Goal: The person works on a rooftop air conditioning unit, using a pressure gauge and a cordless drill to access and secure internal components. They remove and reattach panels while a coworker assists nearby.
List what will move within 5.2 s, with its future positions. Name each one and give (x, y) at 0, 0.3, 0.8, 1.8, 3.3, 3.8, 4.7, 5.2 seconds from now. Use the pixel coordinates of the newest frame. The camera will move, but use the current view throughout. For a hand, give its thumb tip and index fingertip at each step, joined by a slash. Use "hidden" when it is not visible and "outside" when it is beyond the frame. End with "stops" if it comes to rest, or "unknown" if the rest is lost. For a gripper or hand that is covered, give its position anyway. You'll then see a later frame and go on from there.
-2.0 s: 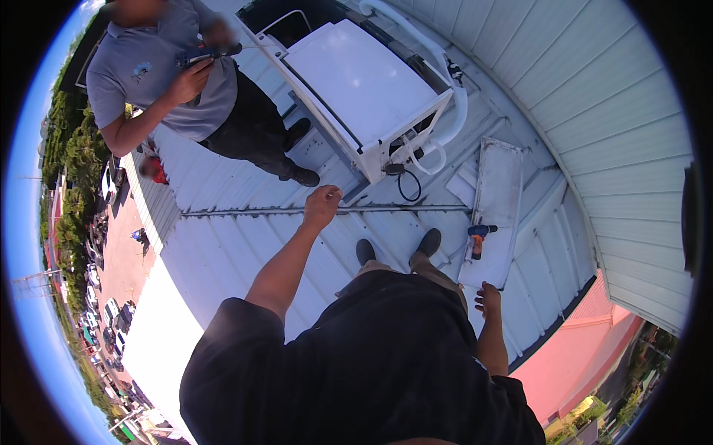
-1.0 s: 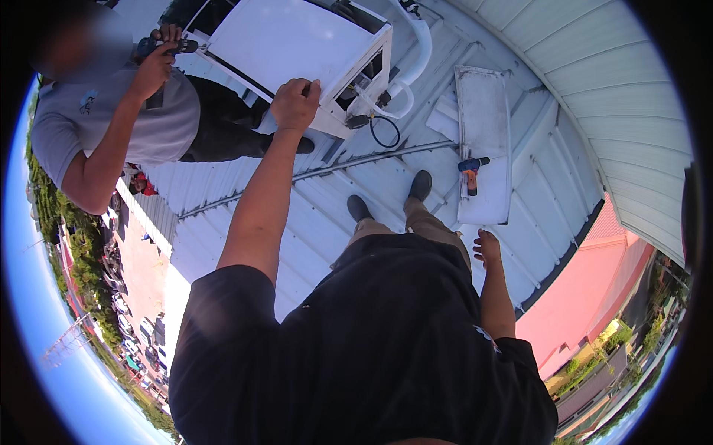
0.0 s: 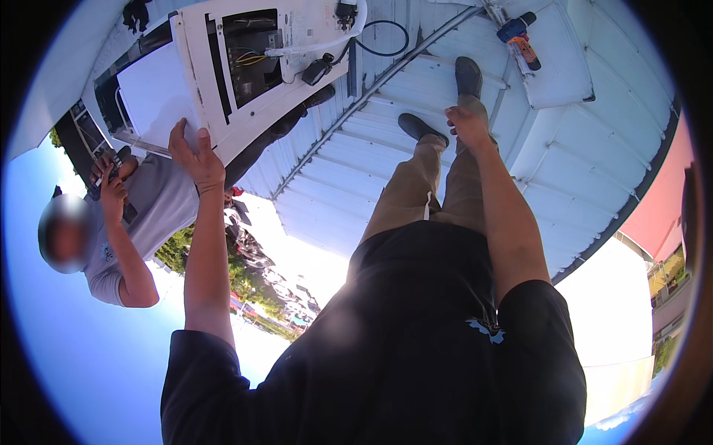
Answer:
left hand: (203, 127)/(183, 119) (209, 128)/(184, 122) (217, 101)/(199, 102) (377, 261)/(383, 258) (290, 232)/(297, 231) (253, 217)/(260, 218) (233, 217)/(241, 222) (203, 202)/(210, 198)
right hand: (448, 112)/(448, 115) (491, 129)/(491, 134) (352, 31)/(353, 22) (206, 61)/(208, 36) (208, 176)/(209, 170) (182, 197)/(179, 192) (170, 140)/(168, 137) (164, 186)/(167, 179)

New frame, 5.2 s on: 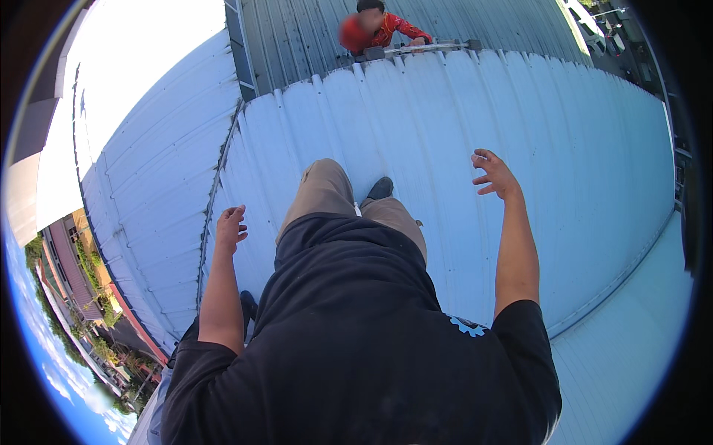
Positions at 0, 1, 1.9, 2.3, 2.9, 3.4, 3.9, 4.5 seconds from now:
left hand: (242, 208)/(238, 210) (311, 177)/(315, 184) (384, 132)/(388, 136) (358, 128)/(360, 131) (359, 136)/(341, 139) (360, 139)/(346, 140) (377, 148)/(362, 149) (392, 151)/(377, 152)
right hand: (471, 159)/(474, 156) (326, 105)/(337, 106) (377, 55)/(366, 44) (370, 52)/(365, 45) (360, 55)/(358, 48) (328, 88)/(307, 100) (327, 100)/(312, 107) (345, 80)/(340, 83)

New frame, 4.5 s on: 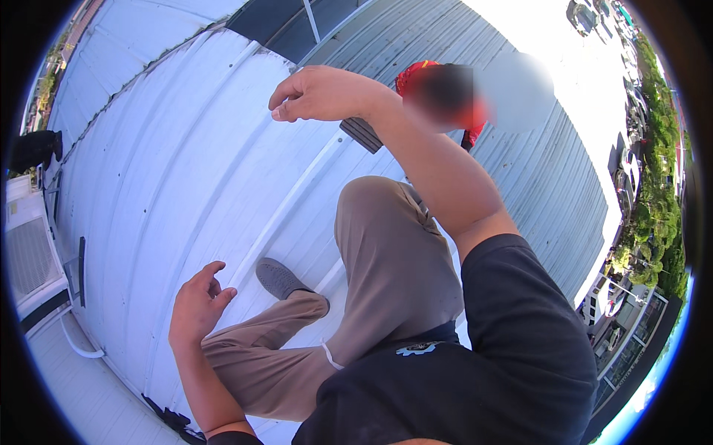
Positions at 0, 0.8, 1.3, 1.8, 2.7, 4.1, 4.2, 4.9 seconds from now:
left hand: (230, 296)/(219, 269) (244, 278)/(234, 250) (245, 278)/(234, 251) (250, 279)/(240, 253) (248, 271)/(241, 251) (441, 204)/(443, 164) (443, 202)/(444, 161) (455, 185)/(457, 139)
right hand: (276, 117)/(277, 113) (278, 101)/(280, 96) (288, 102)/(295, 104) (295, 102)/(303, 104) (307, 90)/(310, 97) (281, 139)/(226, 112) (262, 144)/(208, 114) (313, 119)/(304, 102)

